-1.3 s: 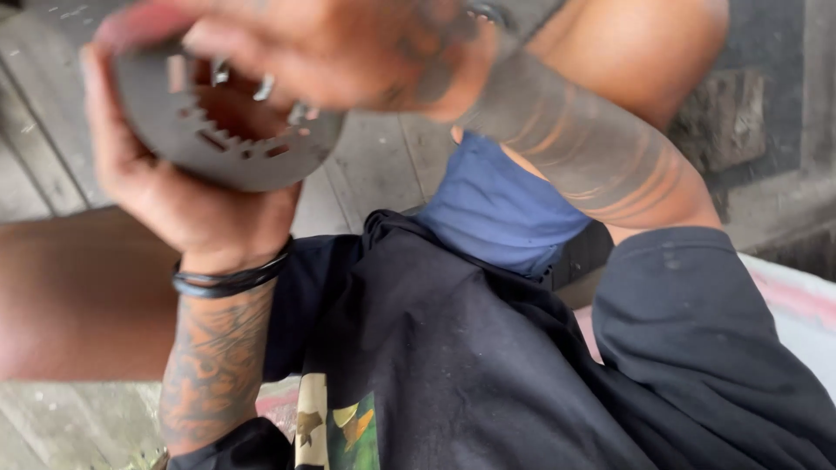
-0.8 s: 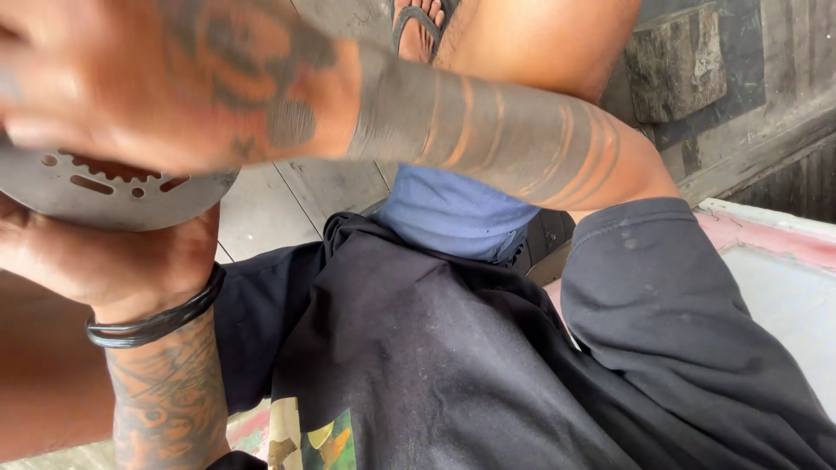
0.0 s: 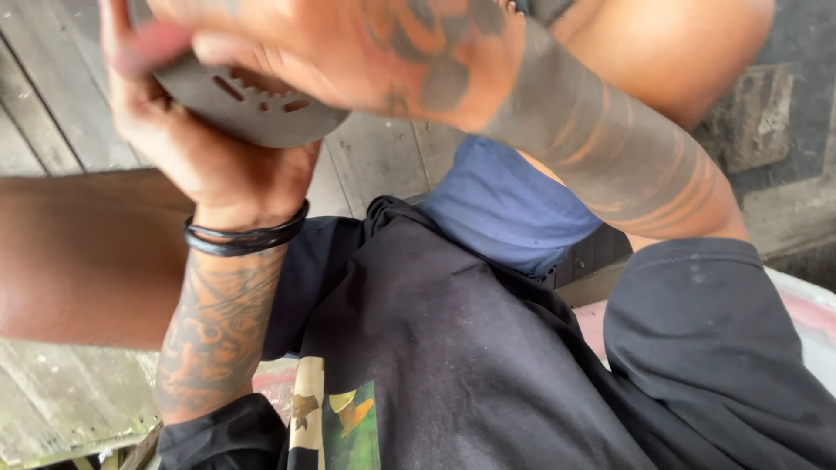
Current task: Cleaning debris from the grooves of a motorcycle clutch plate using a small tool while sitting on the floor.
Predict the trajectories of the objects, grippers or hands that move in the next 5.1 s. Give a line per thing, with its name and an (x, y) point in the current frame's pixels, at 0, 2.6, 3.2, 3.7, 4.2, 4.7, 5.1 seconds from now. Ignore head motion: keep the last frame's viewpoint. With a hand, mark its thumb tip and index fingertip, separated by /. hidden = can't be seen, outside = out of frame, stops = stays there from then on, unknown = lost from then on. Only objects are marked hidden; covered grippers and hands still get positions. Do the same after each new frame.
round metal clutch plate: (248, 63) (206, 59) (191, 45) (198, 36) stops
small red brush: (159, 46) hidden (147, 28) (139, 45) (157, 59) outside outside
left hand: (146, 37)/outside (69, 28)/outside (59, 15)/outside (67, 13)/outside (64, 13)/outside (53, 6)/outside (59, 4)/outside

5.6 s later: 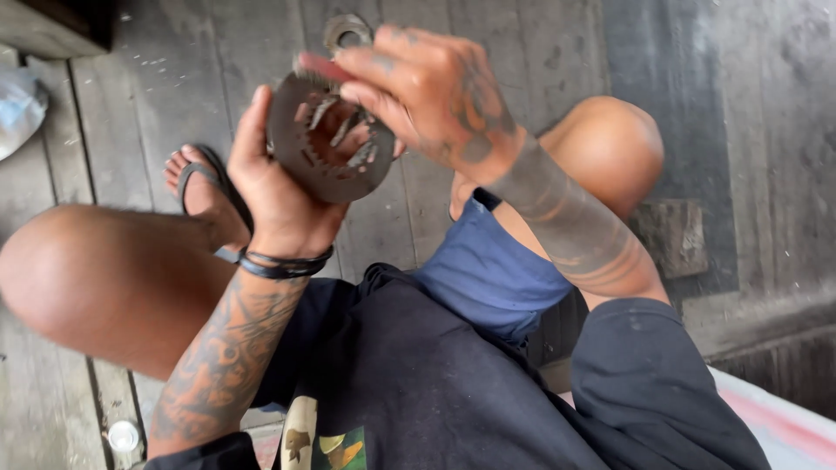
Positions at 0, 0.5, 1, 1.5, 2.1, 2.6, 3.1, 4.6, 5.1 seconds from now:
small red brush: (325, 69) (337, 52) (313, 83) (297, 130) (321, 72) (298, 128) (333, 61) (332, 58) (300, 128)
right hand: (342, 93)/(337, 65) (352, 80)/(354, 61) (334, 103)/(324, 76) (326, 136)/(312, 111) (337, 95)/(330, 75) (327, 135)/(316, 111) (345, 87)/(327, 66) (345, 86)/(333, 64) (322, 131)/(314, 106)

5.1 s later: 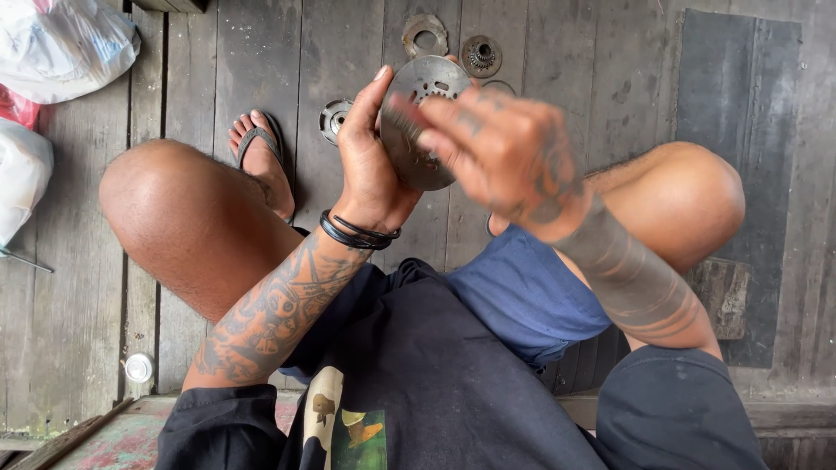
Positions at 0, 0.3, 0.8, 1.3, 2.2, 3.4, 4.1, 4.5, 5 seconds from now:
small red brush: (410, 114) (440, 66) (408, 121) (449, 66) (427, 85) (414, 124) (417, 116) (415, 124) (433, 93)
left hand: (378, 76)/(424, 88) (379, 76)/(431, 74) (381, 78)/(434, 82) (384, 77)/(432, 78) (384, 78)/(438, 76) (385, 83)/(434, 85) (385, 81)/(424, 90) (386, 79)/(432, 84) (389, 76)/(440, 77)
right hand: (430, 120)/(429, 95) (448, 93)/(450, 68) (425, 129)/(430, 102) (454, 92)/(453, 66) (443, 104)/(446, 79) (432, 133)/(438, 111) (435, 127)/(444, 107) (431, 133)/(438, 112) (447, 116)/(452, 100)

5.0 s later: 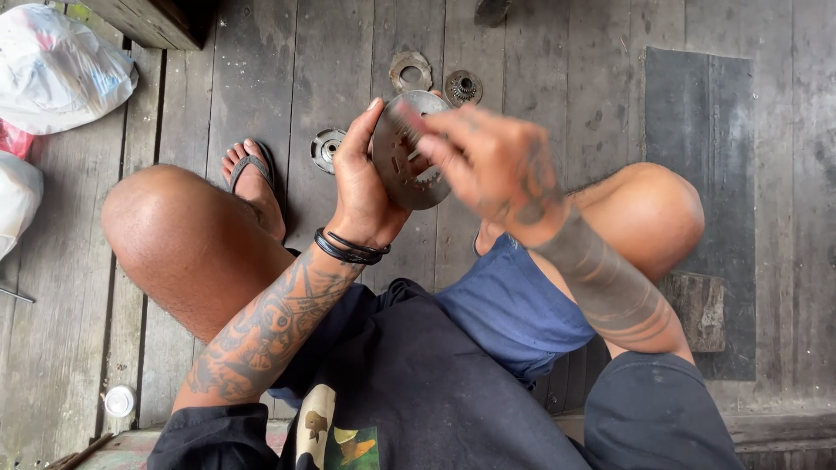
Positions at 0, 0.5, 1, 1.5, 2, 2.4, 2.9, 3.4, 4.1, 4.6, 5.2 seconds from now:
small red brush: (411, 120) (433, 87) (402, 130) (409, 119) (428, 84) (429, 90) (393, 146) (420, 108) (403, 132) (435, 92) (392, 166)
left hand: (371, 106)/(418, 106) (371, 100)/(414, 108) (367, 97)/(417, 97) (369, 91)/(410, 104) (364, 100)/(410, 104) (365, 102)/(412, 103) (365, 95)/(409, 110) (366, 98)/(414, 106) (367, 94)/(415, 104) (367, 101)/(415, 105) (371, 84)/(414, 108)
right hand: (425, 140)/(429, 126) (436, 119)/(440, 104) (416, 142)/(420, 132) (423, 139)/(422, 129) (434, 117)/(435, 109) (439, 118)/(441, 111) (415, 155)/(413, 146) (432, 132)/(434, 125) (418, 152)/(417, 141) (437, 124)/(442, 113) (412, 174)/(409, 167)

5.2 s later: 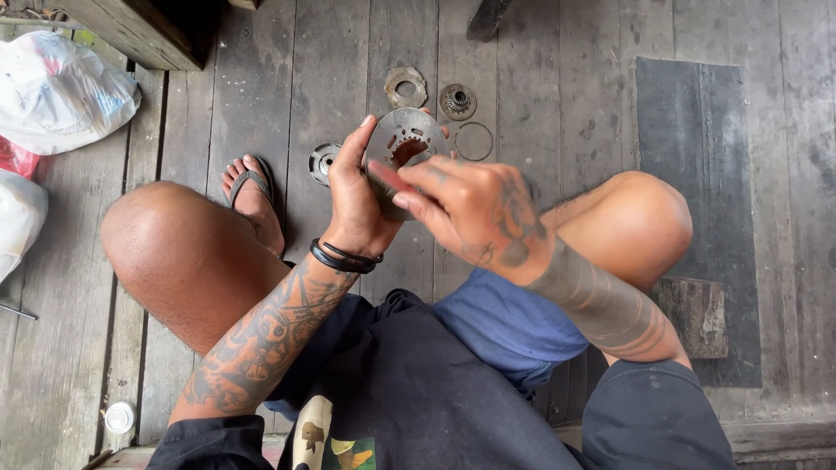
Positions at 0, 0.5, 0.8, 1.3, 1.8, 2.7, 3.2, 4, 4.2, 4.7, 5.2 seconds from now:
small red brush: (388, 176) (417, 131) (391, 168) (422, 118) (420, 116) (376, 173) (389, 161) (419, 132) (415, 134) (382, 167) (417, 114)
left hand: (368, 98)/(410, 120) (363, 110)/(400, 128) (367, 99)/(415, 118) (364, 116)/(411, 119) (368, 112)/(409, 121) (360, 99)/(412, 113) (363, 104)/(415, 114) (377, 123)/(425, 118) (377, 125)/(422, 118) (367, 124)/(414, 127) (363, 122)/(410, 116)
right hand: (407, 184)/(405, 177) (427, 153)/(426, 149) (410, 180)/(408, 172) (427, 146)/(429, 136) (427, 143)/(426, 130) (394, 180)/(395, 169) (406, 178)/(405, 167) (429, 152)/(432, 138) (428, 149)/(429, 129) (405, 177)/(406, 159) (425, 143)/(424, 126)

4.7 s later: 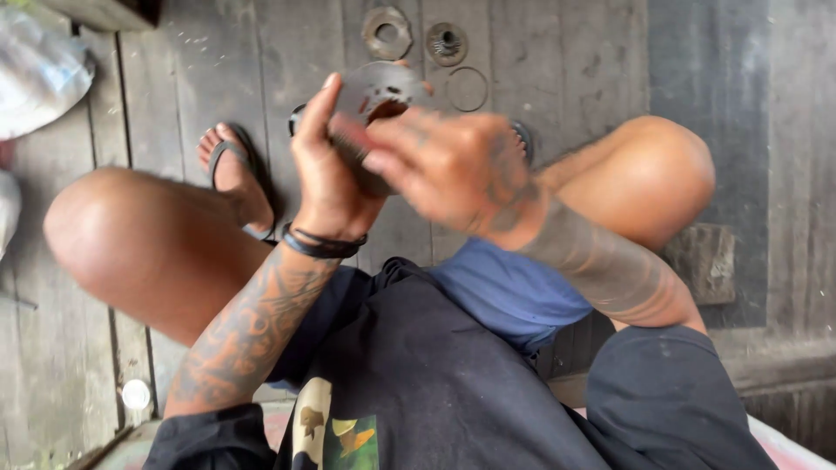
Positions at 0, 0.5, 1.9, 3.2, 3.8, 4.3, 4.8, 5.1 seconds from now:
round metal clutch plate: (381, 128) (385, 129) (384, 121) (389, 125) (386, 127) (387, 126) (392, 111) (396, 123)
small red brush: (354, 134) (390, 68) (355, 157) (378, 106) (385, 82) (359, 140) (348, 144) (368, 100)
left hand: (332, 84)/(388, 84) (328, 81)/(384, 70) (332, 55)/(370, 68) (337, 61)/(376, 73) (335, 62)/(389, 68) (333, 57)/(393, 75) (337, 58)/(402, 68) (344, 68)/(402, 73)
right hand: (381, 145)/(381, 124) (402, 102)/(399, 83) (372, 162)/(369, 143) (396, 133)/(391, 118) (398, 118)/(398, 99) (380, 155)/(377, 133) (367, 159)/(361, 137) (386, 122)/(376, 89)

